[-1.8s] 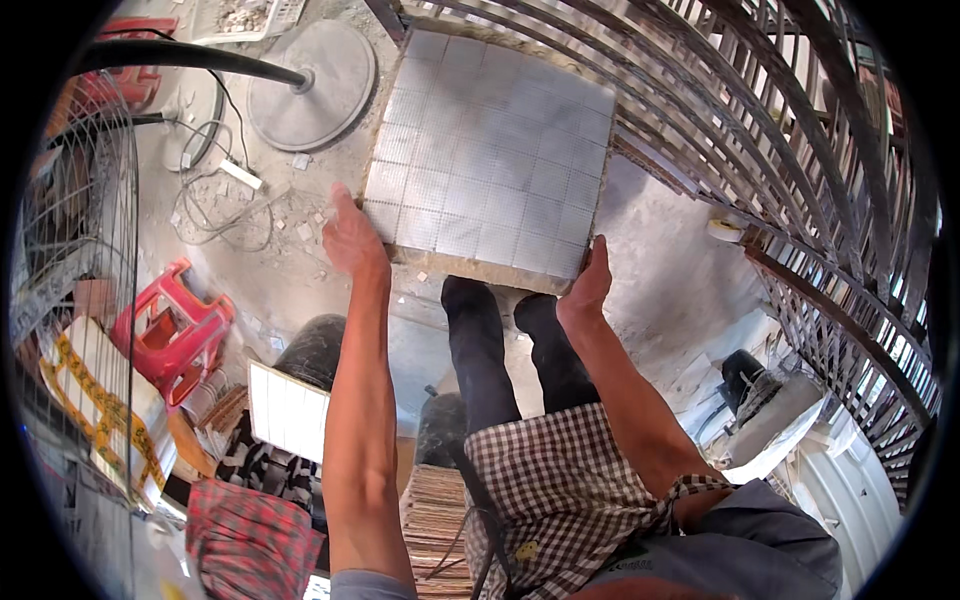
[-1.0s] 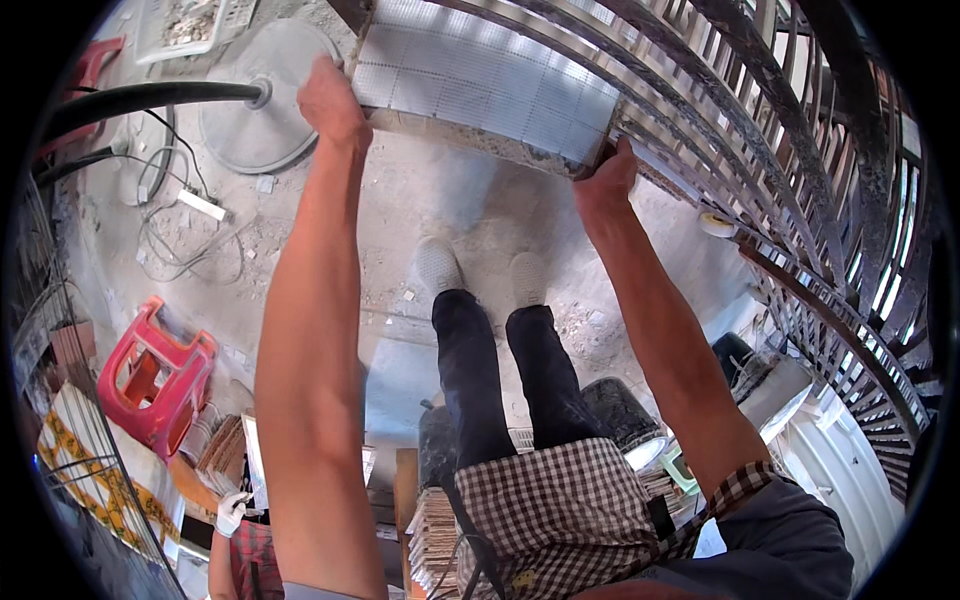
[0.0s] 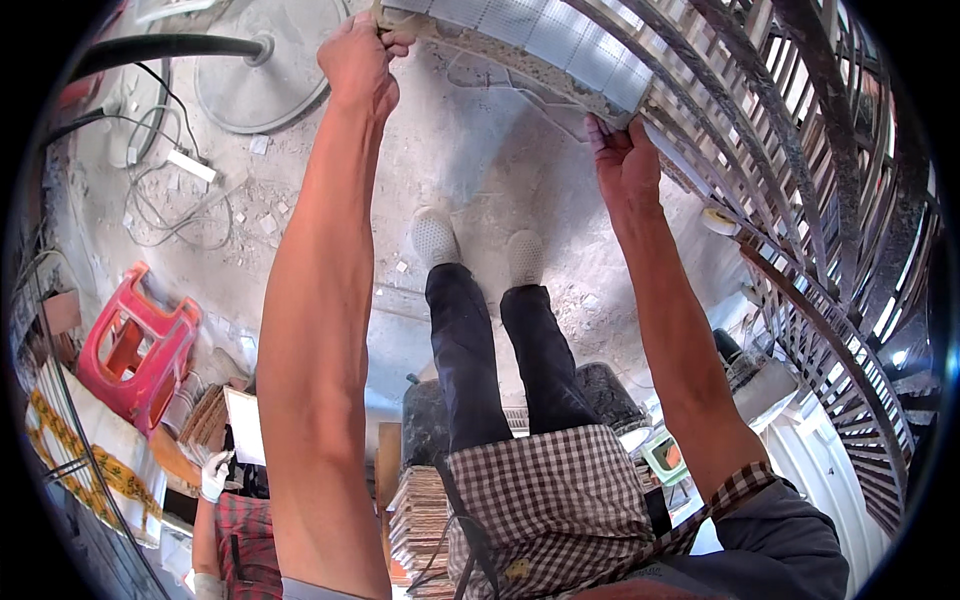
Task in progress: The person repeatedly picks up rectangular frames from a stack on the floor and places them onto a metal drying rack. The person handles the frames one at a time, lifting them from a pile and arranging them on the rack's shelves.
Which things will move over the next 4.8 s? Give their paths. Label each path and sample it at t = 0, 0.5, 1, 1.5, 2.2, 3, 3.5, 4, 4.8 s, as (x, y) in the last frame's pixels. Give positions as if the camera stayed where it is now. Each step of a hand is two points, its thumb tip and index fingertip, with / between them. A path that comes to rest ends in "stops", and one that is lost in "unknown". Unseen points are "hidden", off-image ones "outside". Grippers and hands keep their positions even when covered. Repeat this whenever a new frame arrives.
tan-edged board of white mosaic tiles: (533, 33) (560, 36) outside stops
left hand: (369, 11)/(388, 10) outside (352, 208)/(373, 196) (415, 447)/(422, 434) (423, 482)/(431, 469) (434, 508)/(436, 492) (438, 503)/(439, 488) (434, 507)/(433, 493) (431, 520)/(432, 506)
right hand: (640, 118)/(622, 100) (649, 102)/(630, 87) (588, 164)/(567, 163) (477, 326)/(469, 329) (508, 386)/(500, 382) (598, 370)/(589, 352) (611, 391)/(601, 378) (572, 404)/(566, 393) (477, 424)/(472, 419)

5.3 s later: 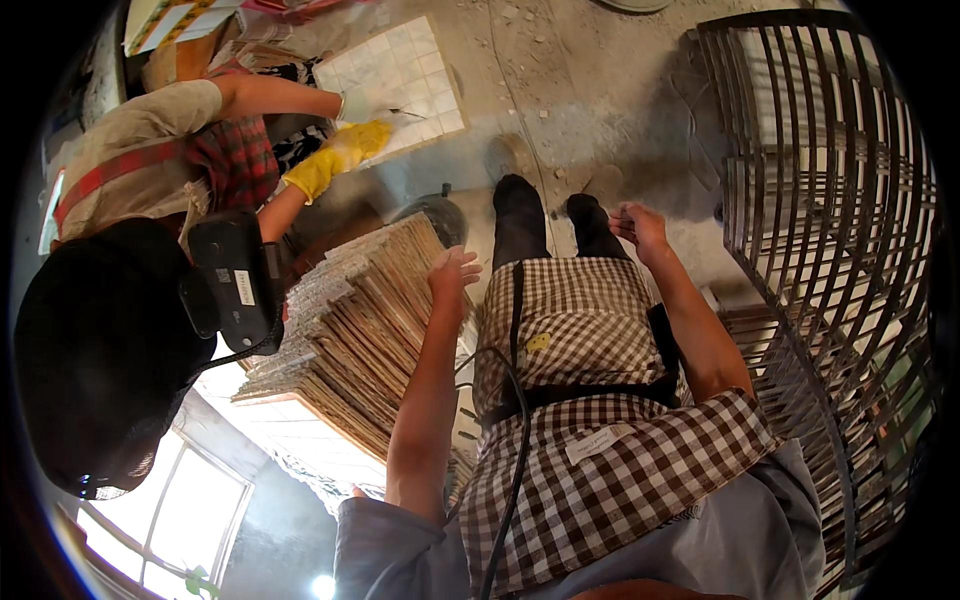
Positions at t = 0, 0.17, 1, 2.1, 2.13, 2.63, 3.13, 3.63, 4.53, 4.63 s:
tan-edged board of white mosaic tiles: (390, 90) (390, 90) (390, 90) (390, 90) (390, 90) (390, 90) (390, 90) (390, 90) (402, 77) (417, 81)
left hand: (458, 251)/(463, 248) (458, 251)/(463, 248) (457, 251)/(461, 247) (456, 243)/(460, 239) (456, 244)/(460, 239) (450, 237)/(452, 232) (398, 188)/(395, 186) (331, 146)/(347, 153) (308, 143)/(324, 153) (311, 138)/(329, 146)
right hand: (630, 206)/(621, 206) (624, 205)/(616, 205) (620, 200)/(612, 201) (615, 196)/(608, 196) (615, 197)/(608, 197) (607, 189)/(599, 190) (566, 155)/(559, 159) (491, 102)/(489, 113) (498, 66)/(481, 98) (513, 76)/(493, 107)

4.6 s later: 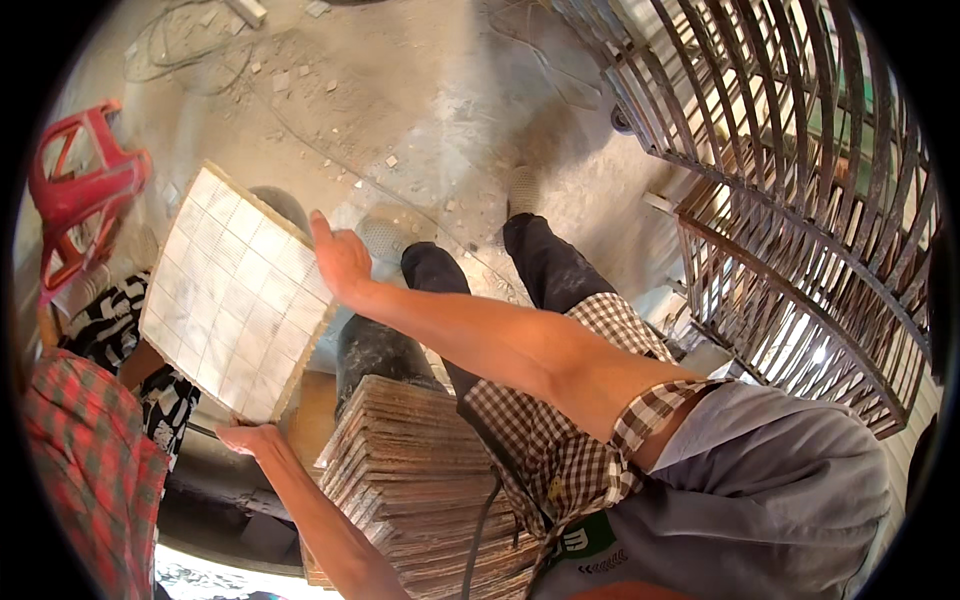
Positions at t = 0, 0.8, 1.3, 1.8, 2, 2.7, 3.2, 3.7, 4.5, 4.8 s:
tan-edged board of white mosaic tiles: (237, 294) (604, 149) (626, 137) (626, 117) (633, 112) (646, 95) (652, 88) (649, 85) hidden hidden
left hand: (211, 424)/(230, 408) (526, 138)/(521, 153) (581, 106)/(568, 120) (572, 62)/(563, 77) (581, 55)/(572, 71) (592, 57)/(592, 68) (605, 43)/(607, 51) (610, 37)/(606, 48) (573, 343)/(572, 331) (568, 405)/(566, 386)
right hand: (316, 214)/(326, 258) (652, 217)/(631, 213) (653, 206)/(635, 200) (653, 185)/(638, 177) (660, 176)/(645, 166) (662, 162)/(653, 154) (675, 144)/(666, 133) (670, 161)/(658, 152) (675, 223)/(658, 219) (650, 328)/(631, 312)

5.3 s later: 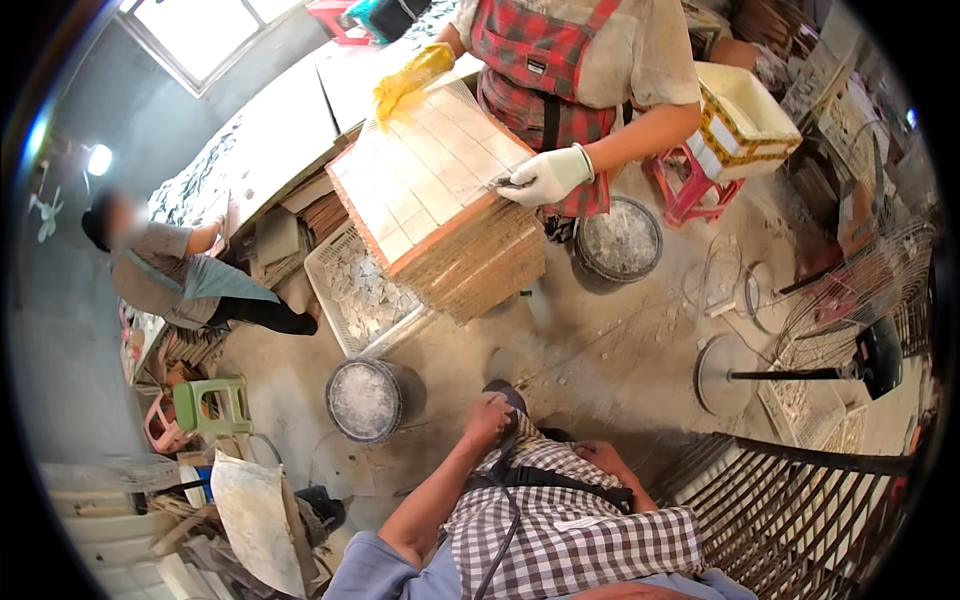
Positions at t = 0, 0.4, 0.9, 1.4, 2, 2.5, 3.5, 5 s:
left hand: (504, 397)/(508, 401) (519, 382)/(515, 388) (475, 366)/(471, 380) (483, 403)/(481, 401) (485, 405)/(483, 400) (479, 400)/(474, 401) (433, 389)/(430, 379) (383, 343)/(392, 352)
right hand: (581, 449)/(579, 446) (598, 421)/(596, 428) (570, 410)/(569, 415) (565, 438)/(565, 433) (579, 434)/(583, 434) (574, 436)/(579, 435) (565, 419)/(564, 423) (552, 291)/(550, 289)

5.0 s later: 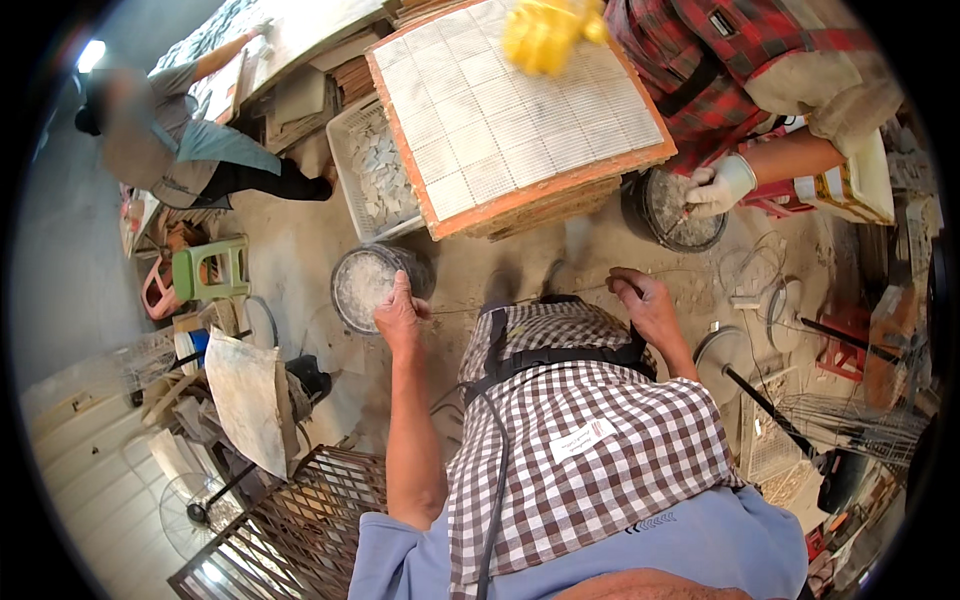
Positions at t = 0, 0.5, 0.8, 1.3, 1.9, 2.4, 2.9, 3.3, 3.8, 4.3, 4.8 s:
orange-edged board of white mosaic tiles: (513, 102) (513, 102) (513, 102) (499, 98) (491, 96) (495, 102) (485, 109) (482, 112) (495, 101) (504, 94) (569, 54)
left hand: (407, 278)/(415, 288) (413, 272)/(402, 263) (401, 243)/(391, 235) (429, 202)/(410, 196) (425, 198)/(398, 200) (418, 199)/(395, 199) (404, 234)/(389, 214) (408, 238)/(393, 207) (373, 195)/(382, 191) (367, 162)/(392, 158) (384, 157)/(393, 154)
right hand: (621, 284)/(617, 276) (638, 270)/(632, 261) (668, 199)/(667, 179) (648, 122)/(660, 103) (645, 113)/(652, 106) (662, 110)/(652, 108) (660, 140)/(660, 124) (652, 125)/(655, 115) (672, 81)/(661, 99) (651, 58)/(631, 84) (766, 135)/(725, 135)

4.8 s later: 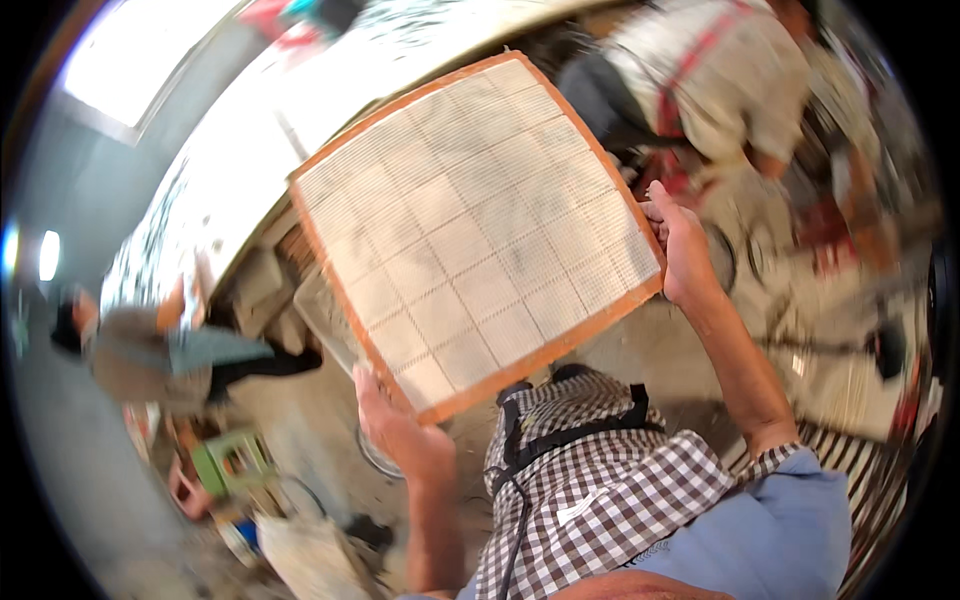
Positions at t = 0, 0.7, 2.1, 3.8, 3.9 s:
orange-edged board of white mosaic tiles: (473, 232) (689, 291) (712, 370) (740, 372) (740, 372)
left hand: (376, 384)/(377, 368) (556, 230)/(550, 253) (704, 296)/(691, 306) (719, 310)/(708, 324) (712, 306)/(701, 321)
right hand: (658, 186)/(625, 207) (718, 408)/(693, 398) (677, 450)/(670, 439) (675, 455)/(671, 442) (661, 454)/(654, 442)

